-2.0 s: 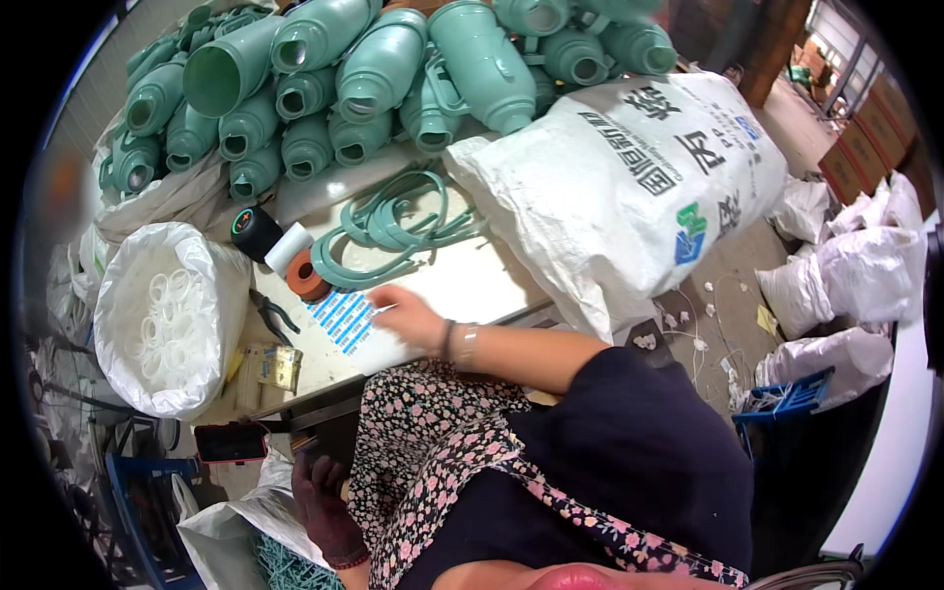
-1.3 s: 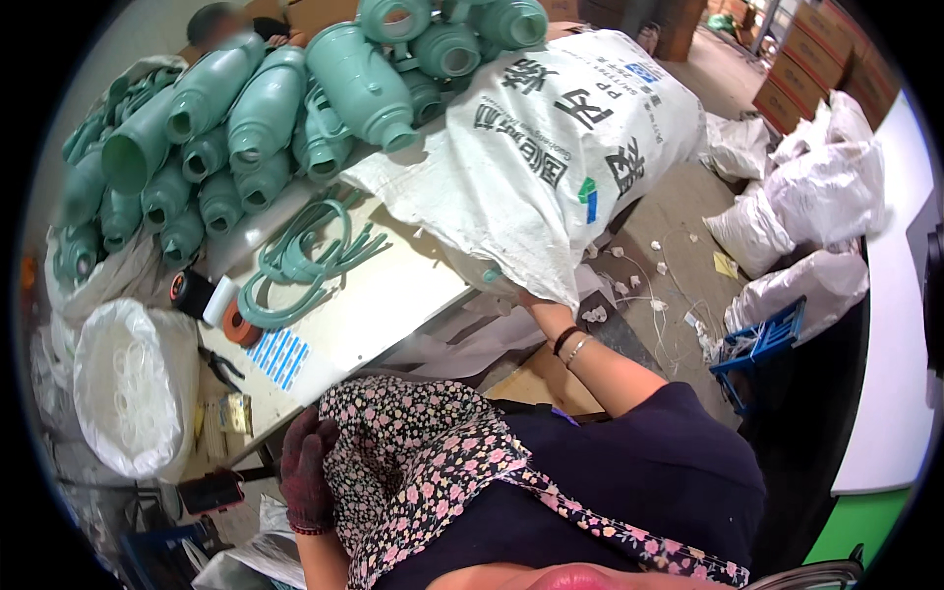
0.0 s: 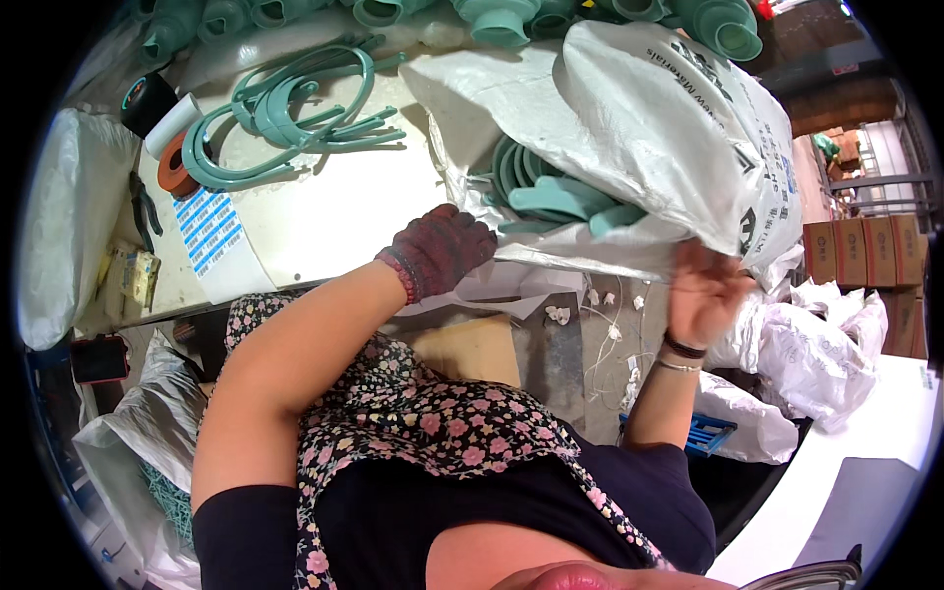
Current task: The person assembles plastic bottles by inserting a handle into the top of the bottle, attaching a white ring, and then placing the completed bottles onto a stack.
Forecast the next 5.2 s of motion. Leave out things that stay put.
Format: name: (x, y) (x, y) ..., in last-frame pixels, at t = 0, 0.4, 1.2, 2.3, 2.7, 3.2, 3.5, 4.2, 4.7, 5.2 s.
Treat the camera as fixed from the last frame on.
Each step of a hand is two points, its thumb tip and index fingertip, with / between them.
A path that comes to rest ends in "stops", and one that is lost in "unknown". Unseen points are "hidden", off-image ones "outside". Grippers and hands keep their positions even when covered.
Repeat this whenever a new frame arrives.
white printed woven sack of handles: (634, 147) (665, 144) (666, 150) (689, 166) (659, 85) stops
left hand: (472, 262)/(483, 243) (509, 290)/(529, 241) (466, 114)/(436, 89) (257, 238)/(264, 212) (214, 447)/(211, 452) (319, 544)/(312, 548) (412, 522)/(400, 531) (421, 585)/outside outside outside
right hand: (757, 284)/(735, 269) (704, 166)/(750, 150) (633, 93)/(636, 84) (613, 3)/outside (174, 209)/(129, 212) (169, 293)/(168, 272) (126, 316)/(133, 284) (118, 246)/(123, 210) (167, 287)/(154, 254) (326, 90)/(329, 76)

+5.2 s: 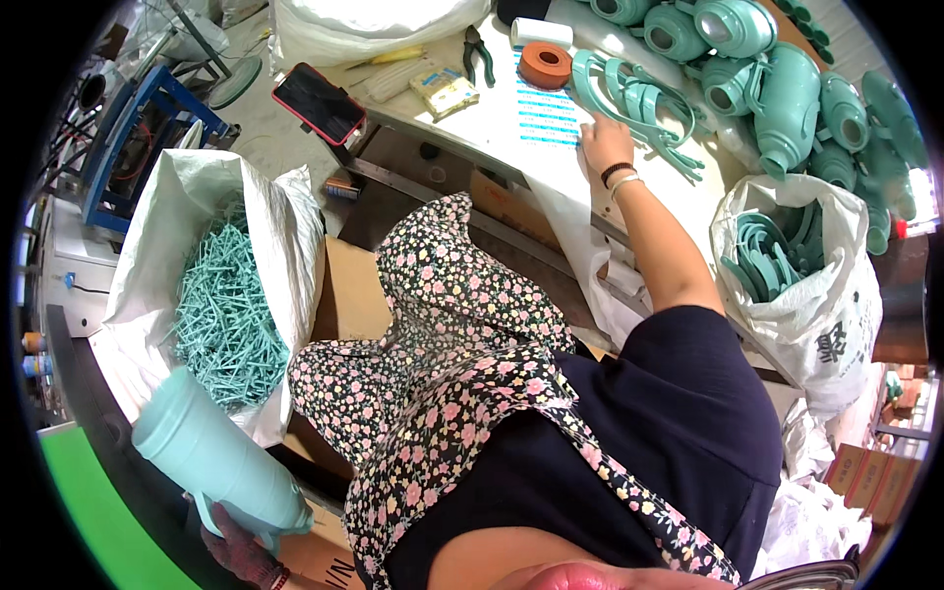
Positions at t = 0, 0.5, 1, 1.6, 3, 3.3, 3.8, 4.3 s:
teal plastic bottle shell: (221, 460) (328, 294) (281, 324) (226, 349) (191, 384) (161, 259) (161, 231) (165, 214)
small blue and white sticker: hidden hidden (344, 257) (280, 288) hidden hidden hidden hidden
thin teal plastic sprue: hidden hidden hidden hidden (313, 356) (301, 261) (300, 159) (304, 117)
left hand: (210, 507)/(202, 506) (345, 364)/(340, 347) (396, 358)/(372, 345) (332, 389)/(327, 365) (245, 399)/(222, 348) (146, 371)/(109, 348) (194, 314)/(149, 280) (184, 305)/(145, 271)
right hand: (574, 128)/(580, 119) (526, 141)/(527, 134) (349, 249)/(352, 249) (396, 253)/(414, 228) (359, 405)/(346, 357) (261, 23)/outside (235, 157)/(248, 132) (243, 144)/(246, 135)

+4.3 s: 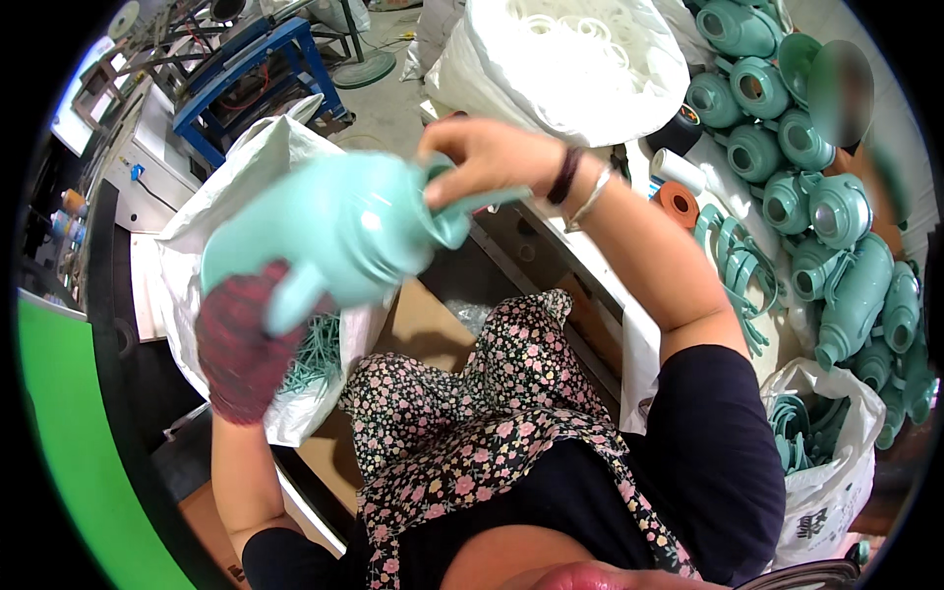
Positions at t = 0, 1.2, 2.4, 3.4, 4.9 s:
teal plastic bottle shell: (336, 233) (242, 197) (470, 473) (461, 486) (414, 429)
white plastic ring: hidden (371, 133) (463, 445) hidden hidden
left hand: (298, 308)/(276, 262) (230, 272)/(196, 262) (439, 484)/(454, 428) (432, 494)/(474, 470) (360, 469)/(341, 458)
right hand: (427, 190)/(428, 178) (363, 72)/(339, 57) (489, 470)/(474, 458) (476, 475)/(478, 460) (729, 252)/(736, 245)

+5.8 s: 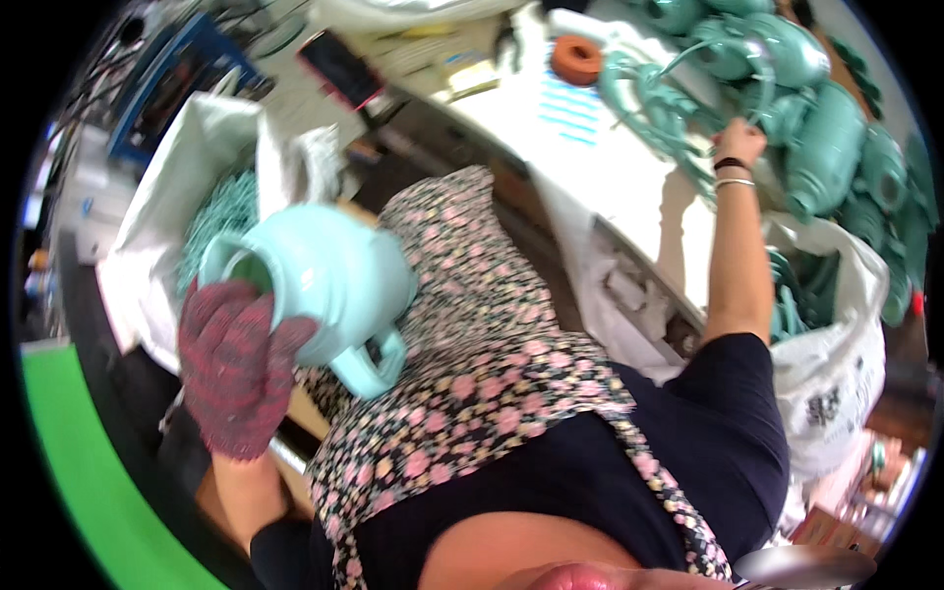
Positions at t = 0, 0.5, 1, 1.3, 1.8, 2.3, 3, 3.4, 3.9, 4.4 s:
teal plastic bottle shell: (317, 283) (301, 313) (314, 296) (282, 330) (327, 290) (451, 187) outside (776, 1) stops
teal curved carry handle: (730, 41) (279, 98) (221, 131) (222, 140) (257, 91) (398, 215) hidden hidden hidden hidden
left hand: (289, 324)/(271, 305) (311, 352)/(290, 354) (224, 251)/(207, 221) (247, 207)/(264, 190) (220, 237)/(194, 203) (224, 270)/(261, 237) (201, 325)/(211, 299) (226, 347)/(230, 317) (278, 422)/(282, 430) (352, 485)/(360, 484)
right hand: (734, 117)/(732, 124) (334, 166)/(335, 182) (331, 153)/(321, 162) (388, 352)/(371, 140) (373, 347)/(357, 213) (572, 87)/(559, 51) outside outside (426, 202)/(431, 198) (353, 149)/(376, 112)

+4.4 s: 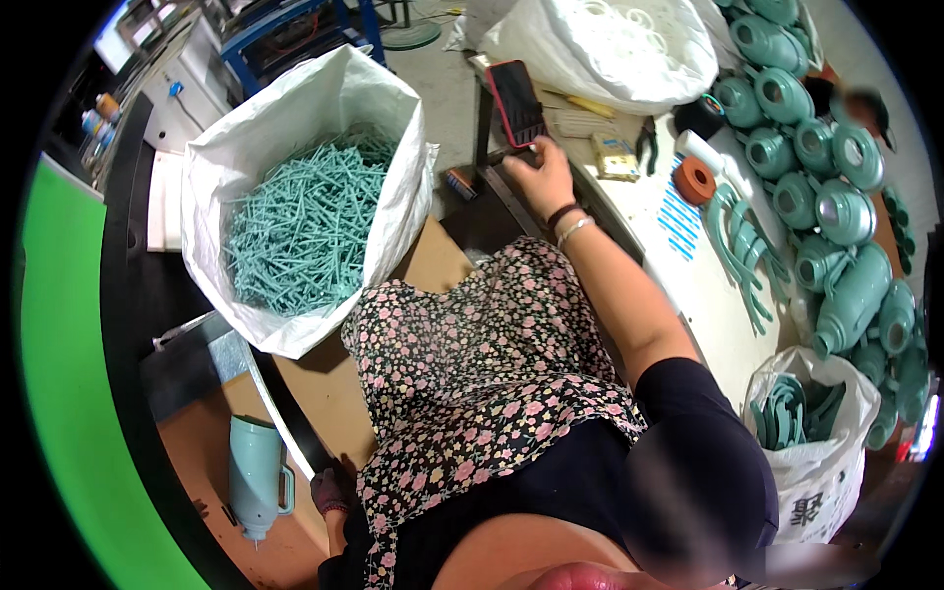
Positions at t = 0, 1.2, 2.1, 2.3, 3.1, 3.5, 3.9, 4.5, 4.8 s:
teal plastic bottle shell: (257, 475) (200, 457) (431, 241) (550, 257) (537, 268) (533, 309) (347, 281) (502, 438) (579, 401)
small blue and white sticker: hidden hidden hidden (605, 222) (543, 239) (521, 330) hidden hidden hidden
thin teal plastic sprue: hidden hidden hidden hidden hidden hidden (77, 173) (498, 416) (495, 353)
left hand: (326, 472)/(333, 475) (223, 470)/(210, 479) (358, 301)/(349, 259) (428, 316)/(413, 268) (516, 359)/(520, 321) (461, 428)/(447, 376) (170, 333)/(189, 315) (311, 405)/(296, 352) (320, 394)/(300, 351)
right hand: (507, 163)/(536, 143) (539, 140)/(572, 116) (654, 249)/(654, 245) (617, 233)/(619, 223) (528, 247)/(565, 229) (567, 262)/(543, 256) (501, 276)/(479, 235) (483, 454)/(481, 381) (498, 423)/(488, 377)

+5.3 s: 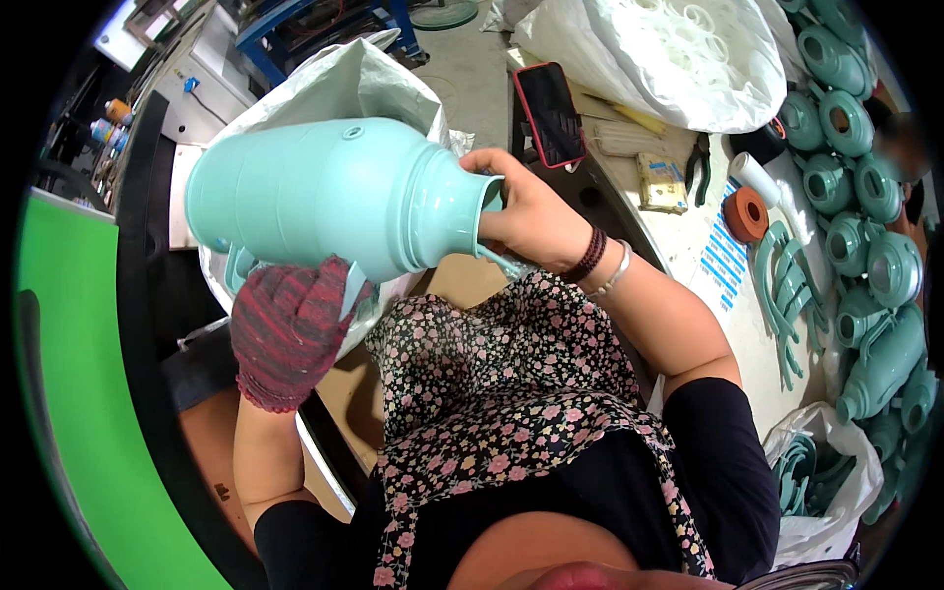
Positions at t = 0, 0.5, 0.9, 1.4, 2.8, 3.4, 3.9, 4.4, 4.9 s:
teal plastic bottle shell: (339, 199) (383, 173) (308, 139) (534, 326) (563, 333) (560, 304) (539, 294) (517, 291) (536, 292)
teal curved carry handle: hidden hidden hidden hidden hidden hidden (836, 279) (431, 31) (549, 118)
left hand: (341, 291)/(336, 259) (360, 258)/(349, 226) (256, 243)/(226, 231) (465, 363)/(458, 293) (539, 391)/(548, 378) (524, 341)/(531, 304) (502, 298)/(496, 269) (482, 84)/(496, 49) (470, 194)/(478, 173)
right hand: (466, 223)/(461, 172) (488, 153)/(498, 135) (643, 54)/(642, 44) (574, 243)/(591, 193) (597, 384)/(594, 360) (700, 299)/(713, 258) (810, 275)/(813, 278) (618, 130)/(637, 91) (572, 186)/(568, 191)

